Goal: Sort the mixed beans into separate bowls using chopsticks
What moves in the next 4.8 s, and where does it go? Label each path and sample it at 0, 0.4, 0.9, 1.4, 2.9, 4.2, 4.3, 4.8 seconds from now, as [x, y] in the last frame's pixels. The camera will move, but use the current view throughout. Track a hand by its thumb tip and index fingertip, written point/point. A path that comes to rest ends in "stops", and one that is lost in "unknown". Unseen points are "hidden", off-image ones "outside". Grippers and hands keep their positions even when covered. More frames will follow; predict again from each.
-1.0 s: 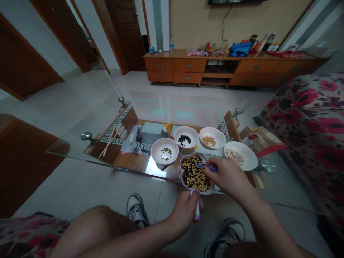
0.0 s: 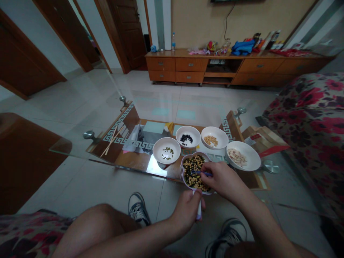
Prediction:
purple tweezers: [202, 173] [201, 173] [201, 173] [198, 164] [198, 177] stops
right hand: [202, 173]/[203, 177] [203, 174]/[202, 177] [202, 173]/[202, 178] [196, 164]/[194, 167] [201, 179]/[199, 182] stops

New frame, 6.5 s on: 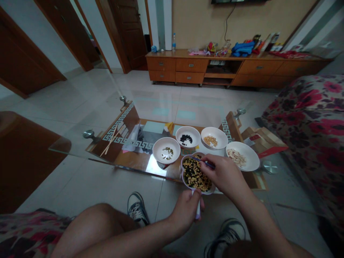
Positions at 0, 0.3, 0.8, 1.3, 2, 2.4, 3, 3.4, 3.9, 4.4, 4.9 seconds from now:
purple tweezers: [205, 162] [203, 167] [201, 166] [201, 167] [205, 163] [221, 150] [220, 150] [215, 160] [212, 165] stops
right hand: [202, 162]/[200, 164] [204, 167]/[203, 169] [202, 167]/[200, 169] [201, 167]/[201, 171] [204, 163]/[204, 167] [221, 151]/[220, 153] [219, 150]/[219, 151] [213, 159]/[213, 163] [213, 165]/[214, 169] stops

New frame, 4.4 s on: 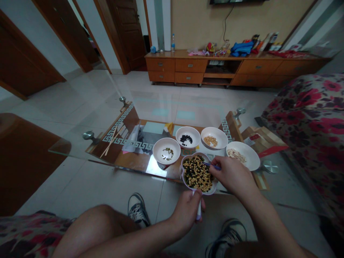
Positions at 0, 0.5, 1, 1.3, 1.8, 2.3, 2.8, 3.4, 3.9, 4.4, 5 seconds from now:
purple tweezers: [212, 166] [211, 166] [211, 165] [211, 165] [227, 148] [218, 152] [210, 161] [205, 165] [202, 173] stops
right hand: [213, 166]/[213, 169] [212, 166]/[213, 170] [211, 166]/[212, 170] [211, 165]/[212, 169] [227, 149]/[227, 149] [217, 152]/[216, 152] [207, 160]/[210, 165] [206, 165]/[204, 166] [203, 173]/[205, 176] [202, 172]/[203, 175] [201, 173]/[201, 176]

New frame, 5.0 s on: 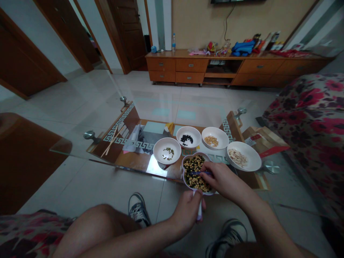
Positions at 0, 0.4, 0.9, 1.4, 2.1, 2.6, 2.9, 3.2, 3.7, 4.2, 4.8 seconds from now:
purple tweezers: [201, 173] [201, 173] [204, 156] [204, 144] [203, 170] [199, 176] [197, 177] [196, 177] [196, 177] [197, 176] [197, 162]
right hand: [202, 174]/[202, 176] [202, 173]/[203, 178] [201, 156]/[200, 157] [204, 145]/[204, 145] [203, 169]/[202, 172] [200, 177]/[199, 181] [198, 177]/[199, 182] [198, 177]/[199, 183] [197, 177]/[199, 183] [198, 176]/[199, 182] [193, 162]/[191, 164]

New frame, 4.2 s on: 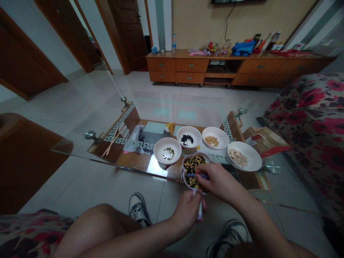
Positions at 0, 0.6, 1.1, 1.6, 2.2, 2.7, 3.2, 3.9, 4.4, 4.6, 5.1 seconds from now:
purple tweezers: [197, 176] [197, 162] [194, 151] [200, 163] [201, 179] [200, 180] [200, 179] [196, 163] [190, 157] [197, 161] [200, 172]
right hand: [198, 176]/[200, 182] [194, 162]/[191, 164] [193, 153]/[191, 152] [198, 163]/[196, 164] [203, 181]/[202, 185] [203, 183]/[201, 187] [202, 181]/[201, 186] [193, 162]/[190, 164] [189, 158]/[187, 158] [195, 161]/[192, 161] [200, 173]/[199, 174]

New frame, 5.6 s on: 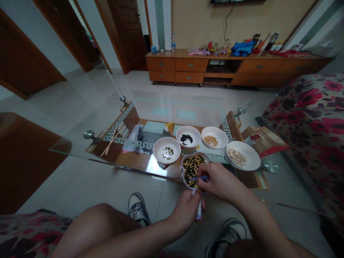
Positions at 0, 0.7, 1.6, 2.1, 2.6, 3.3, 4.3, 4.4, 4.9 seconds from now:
purple tweezers: [199, 178] [198, 178] [200, 167] [203, 146] [208, 148] [206, 168] [204, 170] stops
right hand: [203, 180]/[202, 183] [202, 179]/[201, 183] [200, 168]/[199, 171] [201, 147]/[200, 147] [206, 149]/[205, 148] [204, 167]/[205, 170] [204, 171]/[204, 174] stops

